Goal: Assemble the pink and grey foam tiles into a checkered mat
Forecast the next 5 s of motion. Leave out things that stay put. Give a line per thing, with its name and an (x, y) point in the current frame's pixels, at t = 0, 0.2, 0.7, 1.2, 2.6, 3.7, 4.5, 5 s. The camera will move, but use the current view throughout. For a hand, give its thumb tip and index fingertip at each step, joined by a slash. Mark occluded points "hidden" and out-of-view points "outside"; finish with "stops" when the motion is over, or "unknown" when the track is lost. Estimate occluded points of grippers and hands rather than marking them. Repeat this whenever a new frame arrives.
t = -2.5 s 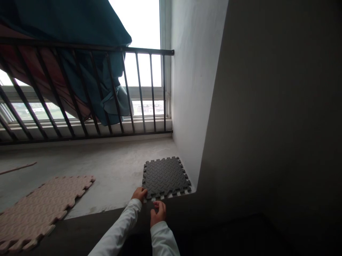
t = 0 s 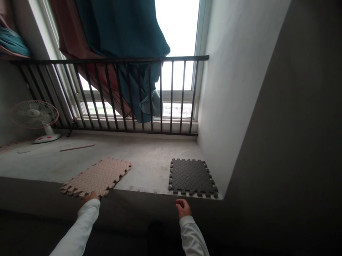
pink foam tile: (99, 176) (100, 176) (145, 175) (149, 175) (152, 174) stops
left hand: (98, 194)/(97, 196) (108, 190)/(108, 187) (161, 184)/(160, 182) (166, 188)/(166, 186) (167, 189)/(168, 188) (168, 190)/(169, 188) (169, 190)/(172, 182) (170, 183)/(173, 175)
right hand: (177, 204)/(176, 201) (175, 204)/(174, 201) (176, 205)/(174, 202) (176, 204)/(174, 201) (174, 205)/(173, 203) (173, 206)/(171, 204) stops

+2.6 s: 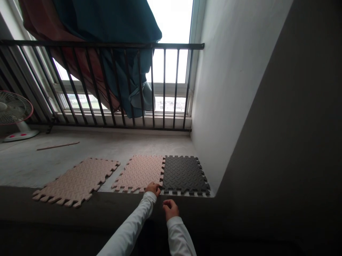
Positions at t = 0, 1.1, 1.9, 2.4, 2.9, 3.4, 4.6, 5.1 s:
left hand: (158, 189)/(159, 187) (159, 189)/(160, 187) (160, 189)/(164, 181) (162, 182)/(164, 173) (166, 178)/(165, 170) (164, 172)/(166, 166) (154, 163)/(154, 159) (93, 188)/(79, 190)
right hand: (165, 206)/(163, 203) (163, 206)/(161, 204) (161, 207)/(159, 204) (161, 206)/(159, 204) (168, 198)/(165, 194) (171, 192)/(174, 183) (165, 192)/(171, 183) (171, 188)/(173, 182)

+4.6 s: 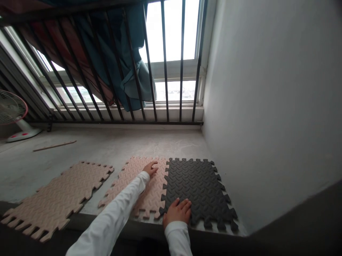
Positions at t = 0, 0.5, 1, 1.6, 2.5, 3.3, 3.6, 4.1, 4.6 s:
pink foam tile: (60, 196) (65, 193) (58, 195) (170, 168) (187, 155) (187, 146) stops
left hand: (154, 169)/(155, 163) (76, 205)/(60, 208) (69, 213)/(70, 206) (174, 196)/(175, 181) unknown
right hand: (168, 212)/(177, 199) (176, 211)/(179, 199) (184, 224)/(182, 212) (187, 243)/(185, 226) (183, 173)/(194, 166) (181, 159)/(192, 155) (182, 161)/(192, 156) (192, 162)/(203, 158) (176, 163)/(182, 156)

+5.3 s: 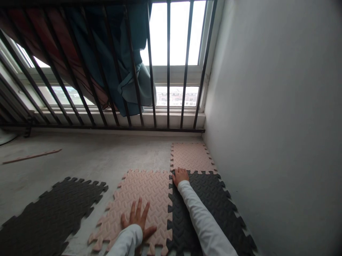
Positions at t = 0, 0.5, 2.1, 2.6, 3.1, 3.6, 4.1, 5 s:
grey foam tile: (55, 211) (55, 211) (55, 211) (45, 227) (112, 182) (150, 156) stops
left hand: (151, 225)/(148, 203) (151, 225)/(148, 203) (153, 228)/(149, 202) outside unknown
right hand: (172, 176)/(175, 169) (170, 176)/(175, 170) (196, 188)/(204, 175) unknown

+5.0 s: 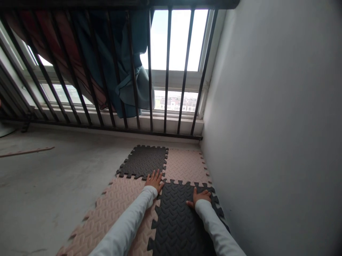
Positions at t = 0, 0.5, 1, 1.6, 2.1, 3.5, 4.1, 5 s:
left hand: (163, 182)/(162, 173) (148, 185)/(148, 176) (153, 186)/(152, 177) (144, 180)/(138, 176) (135, 177)/(131, 173) (126, 202)/(122, 185) (125, 205)/(122, 186) (125, 206)/(122, 186)

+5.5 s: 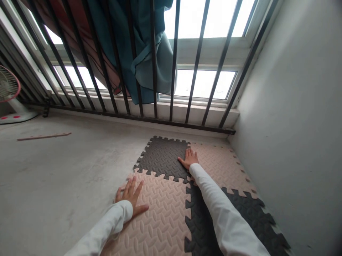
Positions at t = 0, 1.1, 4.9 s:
pink foam tile: (150, 213) (150, 213) (137, 210)
left hand: (146, 205)/(141, 182) outside/(162, 232) (148, 254)/(147, 236)
right hand: (178, 156)/(187, 149) outside/(200, 253) outside

